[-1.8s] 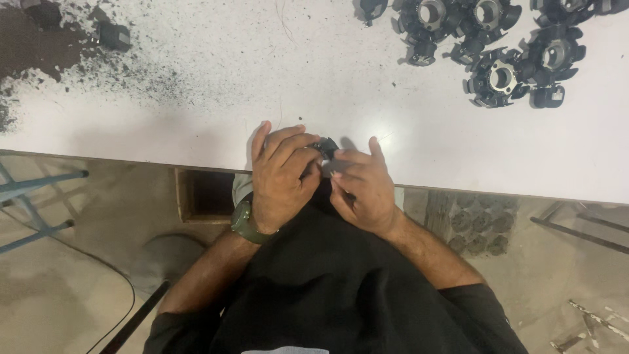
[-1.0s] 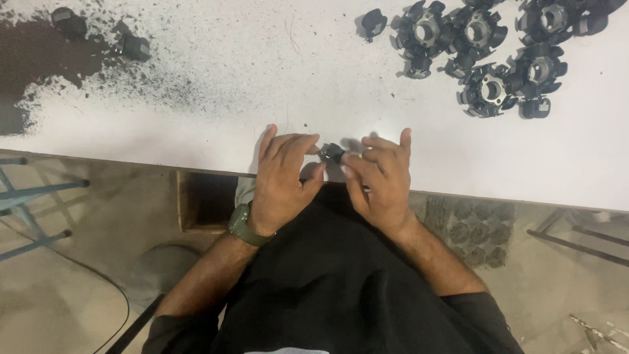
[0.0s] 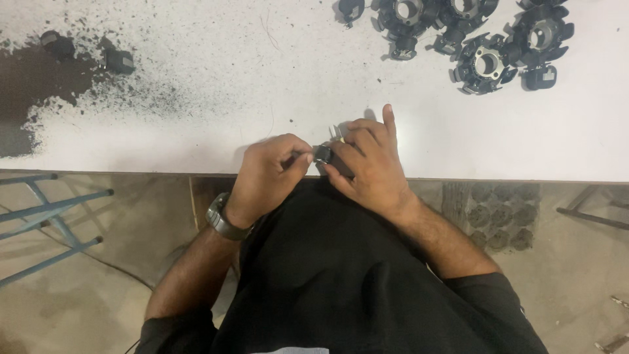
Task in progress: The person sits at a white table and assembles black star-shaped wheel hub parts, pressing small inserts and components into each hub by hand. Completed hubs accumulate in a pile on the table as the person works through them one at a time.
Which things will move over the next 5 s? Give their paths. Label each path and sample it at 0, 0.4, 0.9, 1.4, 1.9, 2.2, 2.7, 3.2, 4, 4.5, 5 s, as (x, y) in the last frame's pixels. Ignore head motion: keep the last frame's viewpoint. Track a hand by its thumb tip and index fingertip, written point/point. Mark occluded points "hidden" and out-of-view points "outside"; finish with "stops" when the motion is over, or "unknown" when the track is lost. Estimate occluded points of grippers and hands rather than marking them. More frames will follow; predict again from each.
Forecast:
small black bobbin insert: (322, 154) (325, 152) (332, 152) (350, 117) (387, 80) stops
small black bobbin insert: (119, 62) (119, 62) (119, 62) (119, 62) (159, 71) (313, 157) (324, 159) (325, 160) (317, 158) stops
small blade tool with taped handle: (338, 135) (344, 137) (342, 176) (361, 129) (359, 134) (334, 136) (337, 136) (336, 140) (347, 151) (334, 178) (334, 179)
left hand: (309, 156)/(308, 154) (311, 163)/(304, 162) (319, 167)/(312, 166) (306, 139)/(302, 136) (180, 78)/(157, 64) (326, 160)/(310, 148) (311, 175)/(320, 145) (314, 173)/(313, 166) (311, 165)/(305, 162) (308, 169)/(305, 164) (313, 166)/(309, 164)
right hand: (329, 170)/(332, 148) (337, 167)/(339, 148) (340, 174)/(338, 167) (365, 135)/(363, 125) (366, 148)/(358, 143) (326, 175)/(329, 147) (327, 170)/(333, 147) (330, 172)/(334, 150) (334, 172)/(336, 158) (328, 175)/(328, 168) (327, 177)/(326, 170)

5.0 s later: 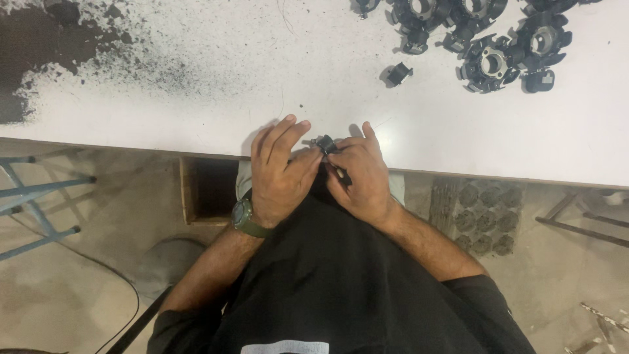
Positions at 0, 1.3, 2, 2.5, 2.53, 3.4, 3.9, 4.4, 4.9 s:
small black bobbin insert: (325, 145) (321, 144) (321, 148) (320, 149) (320, 148) (324, 147) (332, 147) (402, 82) (402, 82)
small black bobbin insert: (62, 12) (62, 12) (62, 12) (62, 12) (62, 12) (62, 12) (62, 12) (62, 12) (76, 1)
small blade tool with taped handle: (339, 169) (338, 124) (345, 133) (343, 132) (343, 132) (344, 127) (341, 170) (425, 99) (379, 122)
left hand: (319, 155)/(315, 152) (309, 153)/(308, 142) (306, 154)/(306, 151) (301, 152)/(301, 152) (303, 153)/(302, 153) (310, 156)/(306, 154) (317, 158)/(312, 155) (203, 101)/(188, 89) outside
right hand: (331, 167)/(332, 158) (325, 155)/(330, 133) (323, 161)/(334, 147) (322, 162)/(334, 147) (321, 162)/(334, 147) (332, 164)/(334, 140) (336, 169)/(338, 160) (421, 101)/(432, 92) (379, 129)/(385, 115)

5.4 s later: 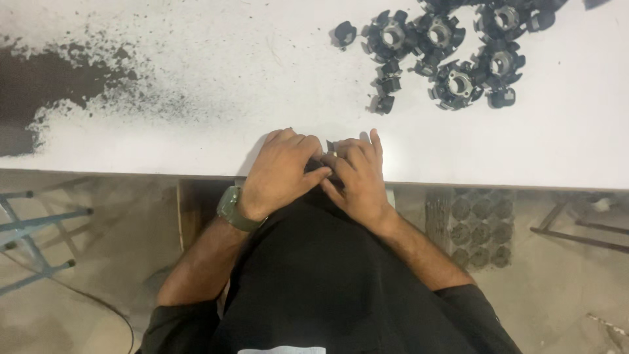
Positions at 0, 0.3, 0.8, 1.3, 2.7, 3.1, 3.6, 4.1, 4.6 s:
small blade tool with taped handle: (331, 149) (342, 148) (344, 147) (338, 186) (335, 192) (335, 190) (337, 168) (330, 145) (330, 150)
left hand: (326, 173)/(319, 154) (316, 176)/(325, 151) (315, 180)/(315, 169) (317, 178)/(315, 175) (315, 173)/(315, 168) (316, 174)/(317, 167) (311, 171)/(309, 164) stops
right hand: (322, 181)/(323, 155) (327, 178)/(336, 156) (326, 182)/(338, 160) (332, 187)/(335, 177) (329, 188)/(330, 184) (329, 184)/(330, 181) (339, 176)/(333, 169) (319, 175)/(323, 154) (319, 181)/(325, 160)

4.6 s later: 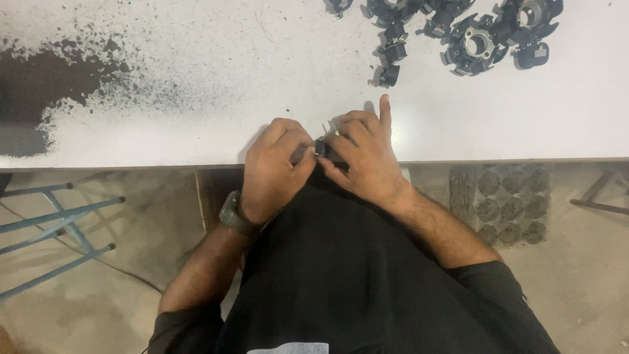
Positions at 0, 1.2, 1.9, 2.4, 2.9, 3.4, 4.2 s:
small black bobbin insert: (321, 148) (346, 116) hidden hidden hidden hidden hidden
small blade tool with taped handle: (333, 129) (366, 131) (453, 36) (509, 17) (534, 57) (600, 24) (423, 104)
bunch of small black inserts: (393, 34) (393, 34) (401, 35) (413, 63) outside outside outside
black star-shaped hub: hidden hidden hidden (496, 47) (498, 57) (545, 60) (545, 60)
black star-shaped hub: hidden hidden hidden hidden hidden outside (231, 70)
left hand: (309, 149)/(306, 145) (318, 134)/(309, 114) (419, 88)/(431, 19) (421, 79)/(421, 62) outside outside (247, 101)/(237, 8)
right hand: (323, 162)/(328, 140) (367, 139)/(374, 124) (455, 42)/(462, 28) (513, 24)/(526, 9) (534, 66)/(536, 51) (603, 26)/(626, 9) (423, 110)/(428, 99)

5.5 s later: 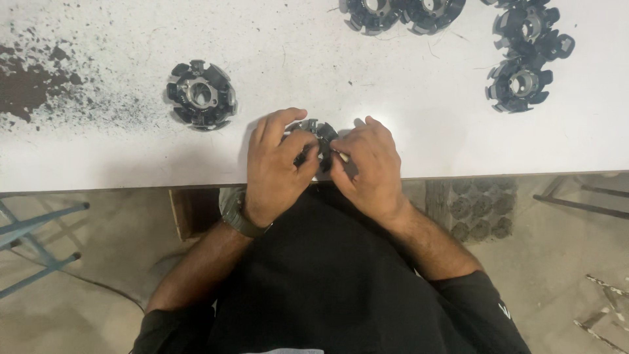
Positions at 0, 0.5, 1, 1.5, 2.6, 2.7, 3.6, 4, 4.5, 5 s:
small blade tool with taped handle: (342, 155) (340, 154) (333, 153) (345, 153) (337, 163) (339, 165) (337, 164) (336, 159) (386, 122) (343, 155)
black star-shaped hub: (311, 148) (311, 148) (312, 149) (311, 146) (319, 154) (321, 153) (324, 151) (326, 148) (381, 77) (383, 79)
black star-shaped hub: (200, 94) (200, 94) (200, 94) (200, 94) (200, 94) (200, 94) (200, 94) (200, 94) (220, 96) (305, 151)
left hand: (314, 151)/(311, 143) (317, 145)/(312, 146) (316, 147)/(312, 143) (315, 144)/(304, 131) (308, 146)/(307, 138) (308, 149)/(308, 141) (313, 163)/(312, 148) (316, 159)/(313, 143) (255, 123)/(208, 32) (316, 155)/(306, 147)
right hand: (334, 155)/(336, 145) (333, 156)/(336, 144) (334, 155)/(332, 147) (339, 149)/(342, 139) (332, 162)/(337, 154) (332, 163)/(337, 156) (330, 158)/(332, 151) (332, 156)/(330, 148) (386, 126)/(394, 115) (338, 155)/(342, 146)

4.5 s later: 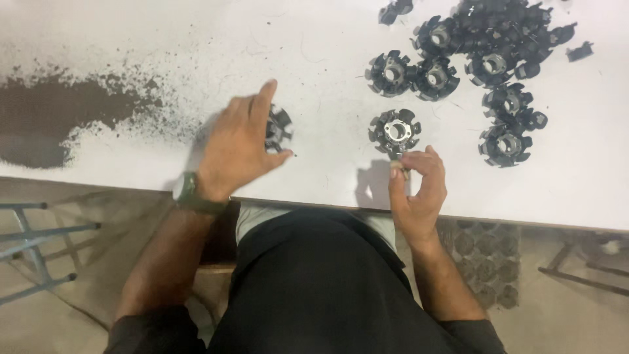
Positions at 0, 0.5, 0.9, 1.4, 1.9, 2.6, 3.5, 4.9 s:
small blade tool with taped handle: (398, 165) (360, 190) (360, 194) (353, 195) (352, 193) (362, 194) (356, 189) (396, 185)
black star-shaped hub: (268, 131) (329, 182) (330, 182) (329, 182) (330, 182) (330, 182) (330, 183) (383, 182)
left hand: (290, 156)/(268, 86) (337, 188)/(329, 180) (326, 205)/(327, 187) (330, 182)/(329, 173) (333, 182)/(329, 180) (327, 186)/(321, 173) (321, 183)/(324, 174) (282, 148)/(249, 103)
right hand: (397, 168)/(405, 160) (355, 190)/(360, 182) (354, 192)/(359, 185) (346, 193)/(351, 184) (346, 193)/(352, 184) (354, 190)/(359, 183) (348, 187)/(352, 178) (388, 180)/(393, 175)

